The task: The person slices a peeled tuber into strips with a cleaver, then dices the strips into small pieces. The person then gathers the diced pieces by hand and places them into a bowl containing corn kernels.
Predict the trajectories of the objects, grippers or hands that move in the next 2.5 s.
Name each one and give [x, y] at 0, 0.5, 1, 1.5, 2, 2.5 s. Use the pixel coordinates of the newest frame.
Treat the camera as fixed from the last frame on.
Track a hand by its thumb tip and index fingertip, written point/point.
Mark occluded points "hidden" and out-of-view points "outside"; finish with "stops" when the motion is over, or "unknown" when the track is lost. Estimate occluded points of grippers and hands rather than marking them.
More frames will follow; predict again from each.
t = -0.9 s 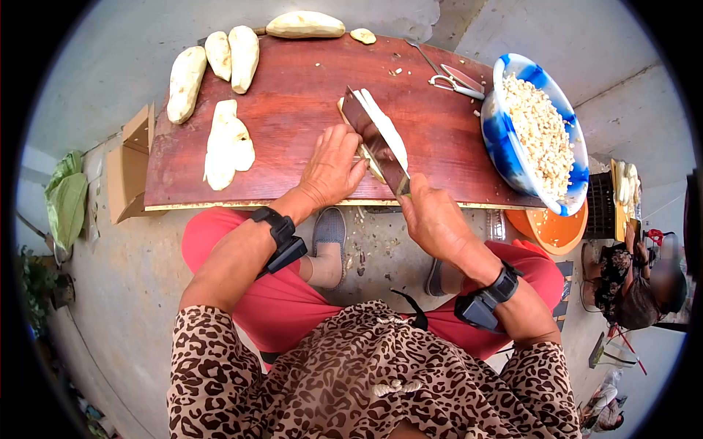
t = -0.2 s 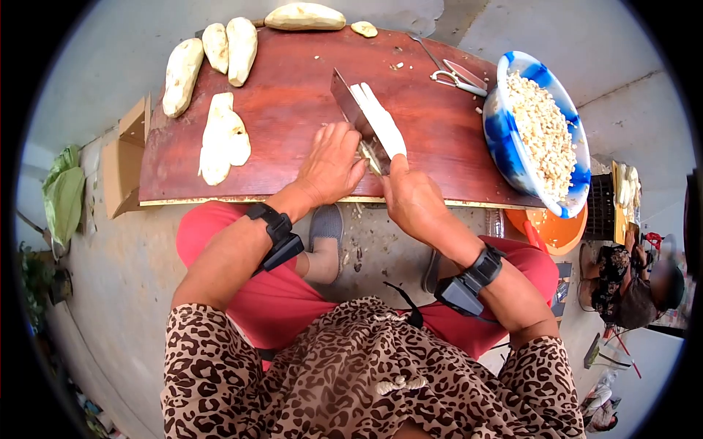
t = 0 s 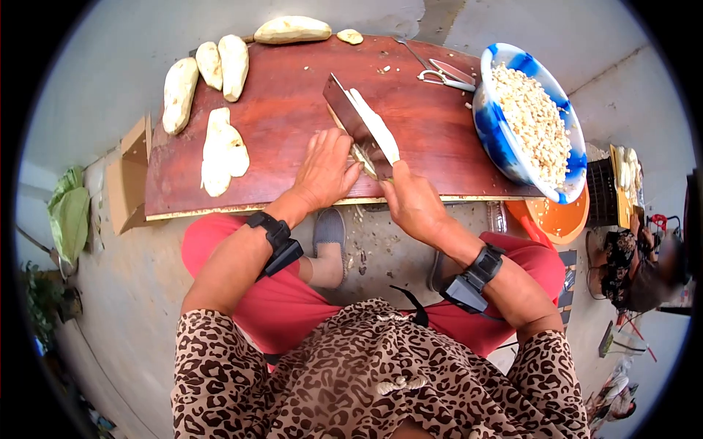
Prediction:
steel cleaver: [359, 130] [420, 111] [430, 118] [430, 134] [426, 132] [423, 133]
bunch of peeled tuber strips: [371, 131] [373, 138] stops
left hand: [356, 166]/[350, 144] [354, 169]/[382, 117] [376, 167]/[377, 119] [394, 168]/[366, 130] [392, 169]/[384, 122] [395, 161]/[379, 121]
right hand: [384, 184]/[398, 176] [431, 168]/[445, 168] [442, 171]/[454, 171] [441, 183]/[452, 184] [438, 182]/[448, 183] [437, 183]/[446, 182]

